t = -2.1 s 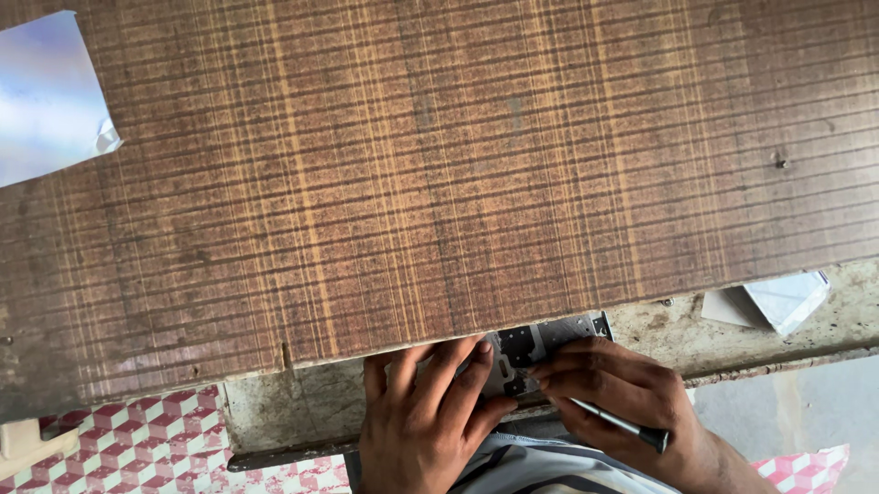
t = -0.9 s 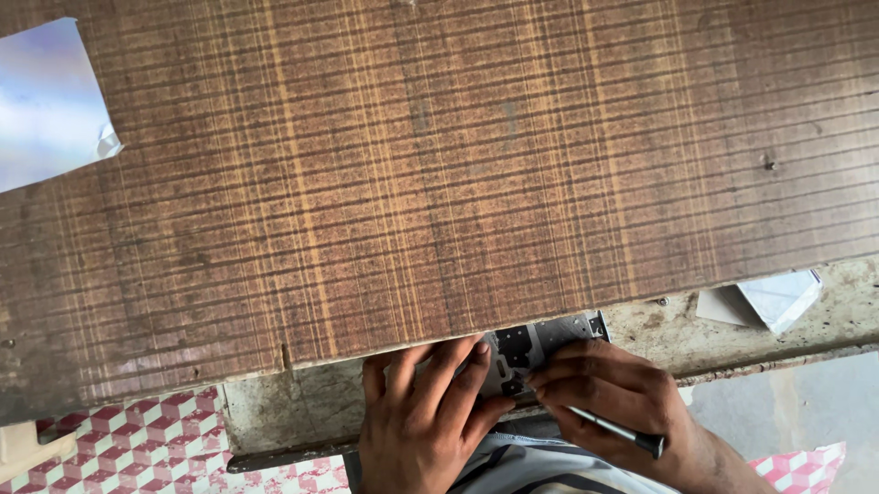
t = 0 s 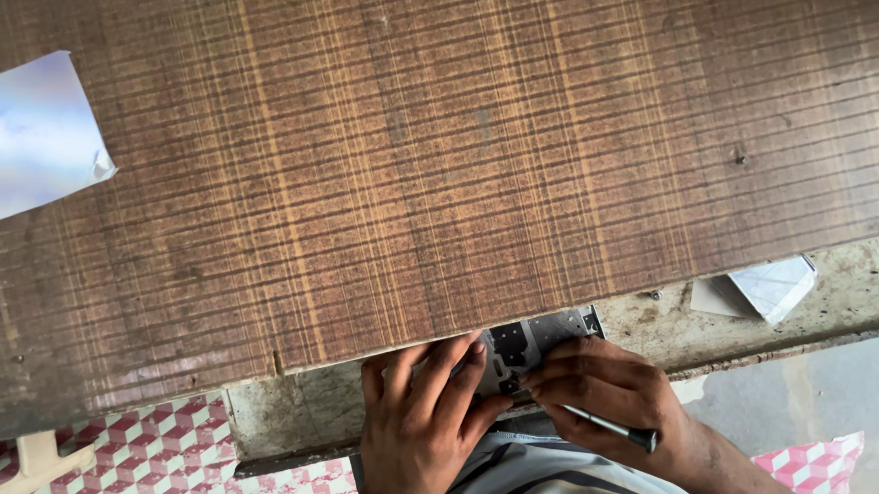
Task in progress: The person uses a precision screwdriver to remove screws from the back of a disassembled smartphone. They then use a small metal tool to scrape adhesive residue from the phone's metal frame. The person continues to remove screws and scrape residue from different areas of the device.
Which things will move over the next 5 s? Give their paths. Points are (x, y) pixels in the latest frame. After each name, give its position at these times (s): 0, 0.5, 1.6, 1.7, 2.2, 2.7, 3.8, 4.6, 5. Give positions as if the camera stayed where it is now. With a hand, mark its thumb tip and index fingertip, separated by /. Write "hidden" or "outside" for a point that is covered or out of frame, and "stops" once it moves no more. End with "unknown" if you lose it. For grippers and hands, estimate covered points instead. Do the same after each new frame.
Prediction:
silver precision screwdriver with black cap: (578, 412) (583, 405) (581, 408) (581, 405) (582, 412) (583, 409) (595, 390) (604, 384) (603, 384)
right hand: (546, 410)/(538, 393) (547, 405)/(542, 384) (544, 400)/(539, 386) (544, 399)/(540, 379) (544, 401)/(538, 388) (546, 395)/(541, 383) (554, 392)/(551, 377) (561, 392)/(556, 384) (561, 393)/(560, 382)

